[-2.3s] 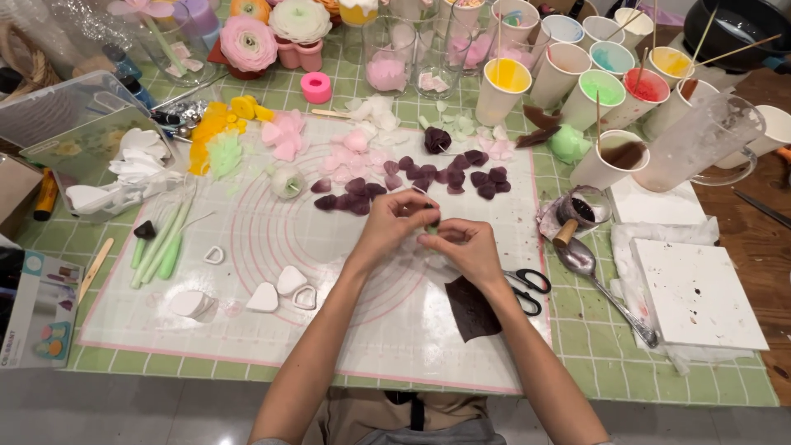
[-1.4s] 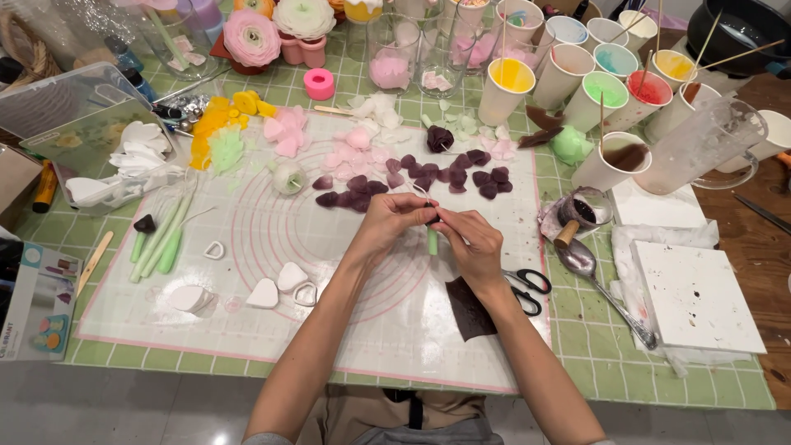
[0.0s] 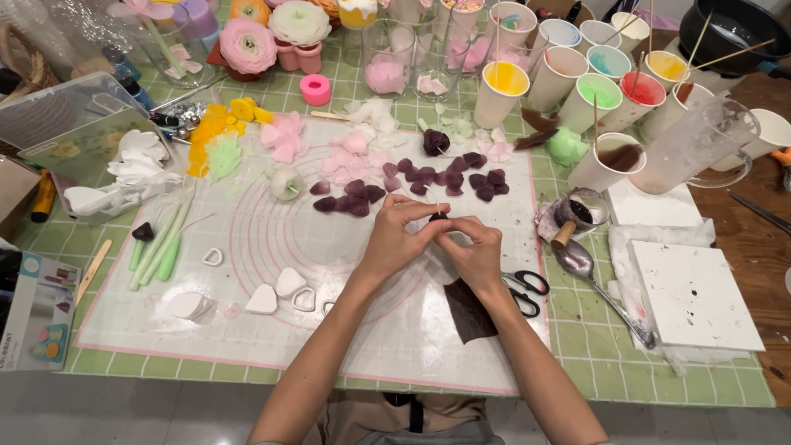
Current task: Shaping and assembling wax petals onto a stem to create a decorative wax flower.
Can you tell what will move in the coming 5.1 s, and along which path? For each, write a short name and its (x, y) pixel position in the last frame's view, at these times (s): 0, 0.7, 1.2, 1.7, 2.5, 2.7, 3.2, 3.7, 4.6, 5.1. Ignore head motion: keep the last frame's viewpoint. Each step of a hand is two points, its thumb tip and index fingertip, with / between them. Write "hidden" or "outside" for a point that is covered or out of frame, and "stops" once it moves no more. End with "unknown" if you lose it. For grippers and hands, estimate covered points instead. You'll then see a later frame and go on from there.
green stem with dark wax bud: (438, 220) (446, 223) (442, 218) (447, 220) (445, 220) (439, 223) (438, 218) (438, 219) (454, 221) (445, 221)
left hand: (447, 225)/(446, 208) (451, 222)/(457, 205) (445, 218)/(450, 197) (460, 238)/(458, 196) (450, 226)/(458, 208) (440, 215)/(450, 204) (441, 225)/(453, 206) (441, 225)/(449, 213) (460, 236)/(460, 212) (451, 234)/(450, 213)
right hand: (436, 233)/(441, 222) (441, 229)/(449, 220) (438, 228)/(448, 212) (448, 226)/(452, 215) (442, 226)/(452, 212) (429, 234)/(433, 218) (433, 228)/(432, 220) (433, 231)/(434, 217) (453, 226)/(461, 210) (444, 229)/(446, 212)

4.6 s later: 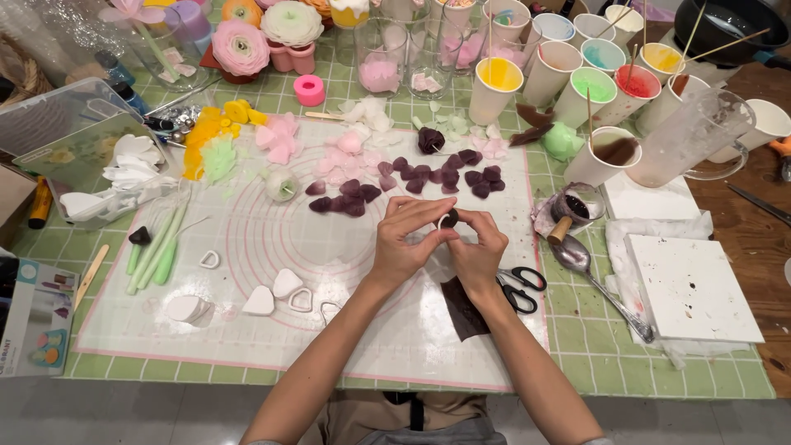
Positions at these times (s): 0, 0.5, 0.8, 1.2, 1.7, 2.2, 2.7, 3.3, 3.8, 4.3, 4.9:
green stem with dark wax bud: (449, 220) (440, 219) (437, 222) (431, 224) (432, 220) (425, 236) (423, 238) (433, 220) (449, 222) (438, 236) (437, 232)
left hand: (455, 234)/(453, 210) (445, 232)/(444, 212) (441, 236)/(443, 215) (438, 237)/(442, 222) (428, 216)/(432, 205) (427, 223)/(427, 221) (426, 225)/(427, 224) (420, 206)/(425, 205) (439, 234)/(449, 226) (437, 235)/(426, 221) (436, 224)/(429, 218)
right hand: (448, 224)/(456, 209) (439, 228)/(441, 211) (433, 230)/(430, 216) (432, 234)/(429, 220) (429, 230)/(429, 222) (424, 238)/(430, 216) (428, 235)/(428, 217) (445, 215)/(436, 203) (458, 217)/(441, 209) (451, 219)/(433, 220) (454, 217)/(435, 221)

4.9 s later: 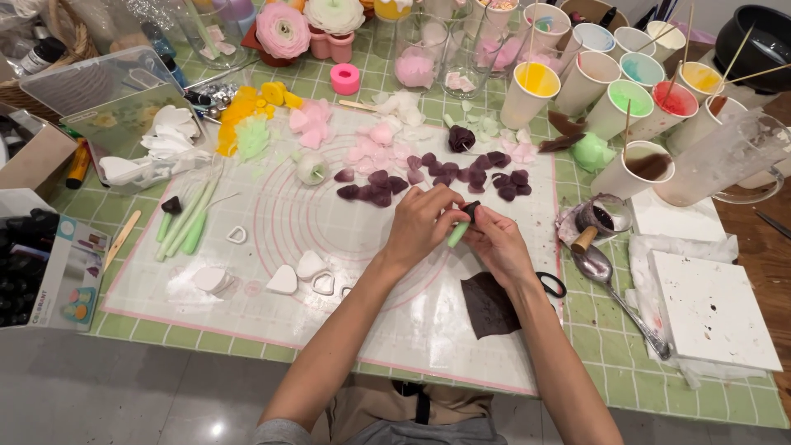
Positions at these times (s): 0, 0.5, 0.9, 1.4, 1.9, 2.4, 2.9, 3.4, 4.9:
green stem with dark wax bud: (463, 222) (465, 215) (459, 225) (469, 210) (469, 216) (470, 221) (471, 216) (474, 225) (459, 199)
left hand: (465, 214)/(458, 207) (464, 227)/(463, 210) (465, 242)/(448, 225) (471, 228)/(466, 213) (460, 223)/(469, 208) (463, 230)/(467, 227) (463, 225)/(471, 221) (468, 232)/(460, 247) (460, 220)/(455, 208)
right hand: (481, 209)/(461, 212) (474, 213)/(468, 200) (468, 226)/(460, 221) (474, 213)/(475, 191) (473, 220)/(471, 203) (479, 218)/(473, 212) (481, 217)/(474, 204) (486, 226)/(467, 219) (467, 194)/(459, 182)

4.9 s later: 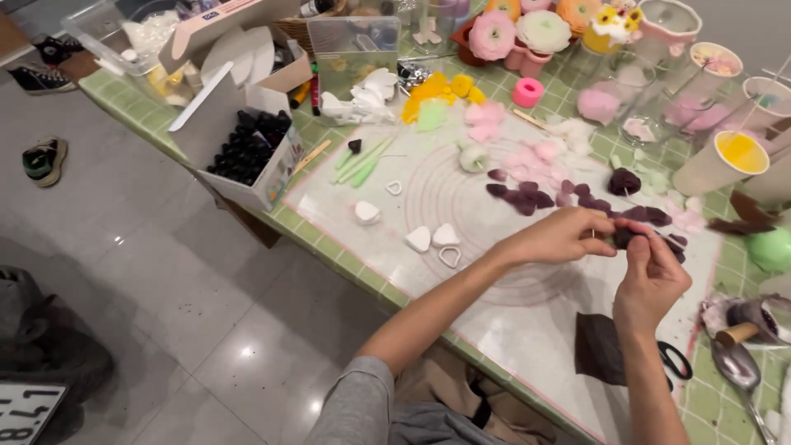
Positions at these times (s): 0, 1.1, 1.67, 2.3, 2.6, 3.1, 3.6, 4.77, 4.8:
green stem with dark wax bud: (620, 237) (336, 142) (335, 152) stops
black-handled scissors: (669, 362) (669, 362) (669, 362) (677, 356) (663, 357) (663, 387) (575, 379) (568, 365) (569, 365)
dark purple wax sheet: (599, 347) (599, 347) (599, 347) (599, 347) (628, 353) (630, 338) (566, 307) stops
left hand: (611, 258)/(608, 245) (339, 152)/(325, 151) (517, 268)/(523, 257) (571, 319)/(575, 314) (601, 328)/(589, 318) (605, 328)/(608, 299) (542, 298)/(538, 272) (537, 303)/(533, 267) (536, 303)/(532, 268)
right hand: (636, 234)/(630, 221) (620, 335)/(633, 304) (642, 352)/(649, 331) (664, 389)/(679, 371) (656, 382)/(668, 382) (680, 413)/(634, 405) (601, 389)/(548, 421) (568, 371)/(563, 411) (571, 369)/(562, 411)

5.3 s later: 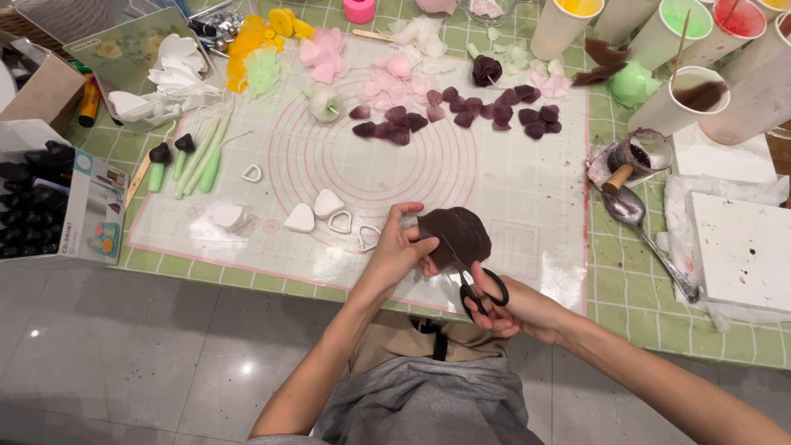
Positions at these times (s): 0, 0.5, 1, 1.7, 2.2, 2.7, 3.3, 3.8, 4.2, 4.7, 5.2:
black-handled scissors: (470, 277) (471, 277) (465, 275) (464, 264) (480, 261) (502, 225) (491, 236) stops
dark purple wax strip: hidden hidden hidden hidden (427, 246) (173, 148) (313, 148) (436, 148) (462, 151) (478, 134) (450, 118)
green wax stem with wick: (210, 171) (210, 171) (210, 171) (210, 171) (210, 171) (210, 171) (344, 143) (497, 162) (517, 150) (529, 141) (498, 158)
left hand: (435, 241)/(422, 209) (429, 229)/(423, 214) (427, 225)/(421, 222) (423, 230)/(418, 223) (403, 221)/(408, 208) (195, 153)/(182, 156) (344, 132)/(344, 128) (433, 80)/(436, 51) (455, 102)/(462, 84) (469, 141)/(484, 109) (451, 127)/(458, 115)
right hand: (477, 262)/(479, 310) (479, 252)/(472, 311) (471, 256)/(469, 304) (478, 234)/(466, 301) (496, 237)/(480, 298) (505, 251)/(522, 224) (472, 197)/(461, 171) (505, 135)/(484, 147) (482, 163)/(500, 156) (505, 148)/(520, 143) (501, 145)/(485, 146)

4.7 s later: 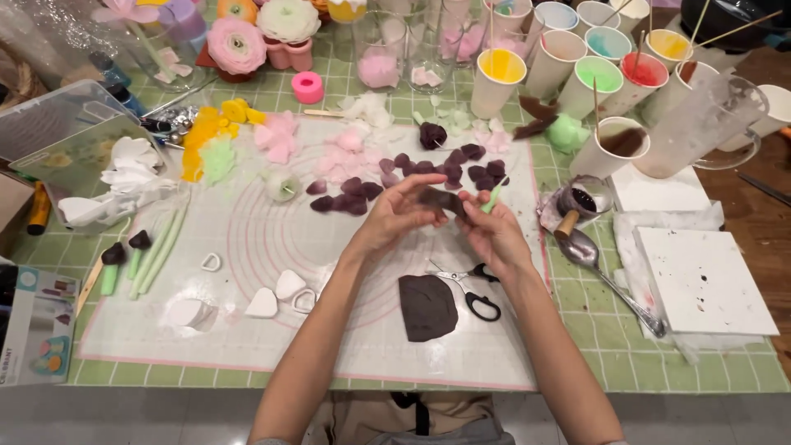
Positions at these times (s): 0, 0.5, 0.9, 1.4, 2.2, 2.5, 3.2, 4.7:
dark purple wax strip: (442, 200) (414, 191) (449, 209) (437, 211) (434, 216) (437, 216) (440, 222) (436, 243)
green wax stem with wick: (491, 200) (464, 220) (456, 227) (454, 230) (455, 231) (457, 228) (453, 239) (446, 231)
left hand: (434, 211)/(443, 181) (416, 199)/(421, 187) (442, 219)/(448, 210) (442, 217)/(438, 207) (447, 225)/(442, 212) (450, 223)/(448, 215) (447, 229)/(458, 216) (436, 220)/(449, 216)
right hand: (471, 208)/(483, 201) (465, 207)/(451, 209) (483, 200)/(448, 206) (459, 211)/(445, 214) (465, 218)/(454, 202) (470, 217)/(451, 220) (463, 222)/(443, 234) (457, 223)/(439, 223)

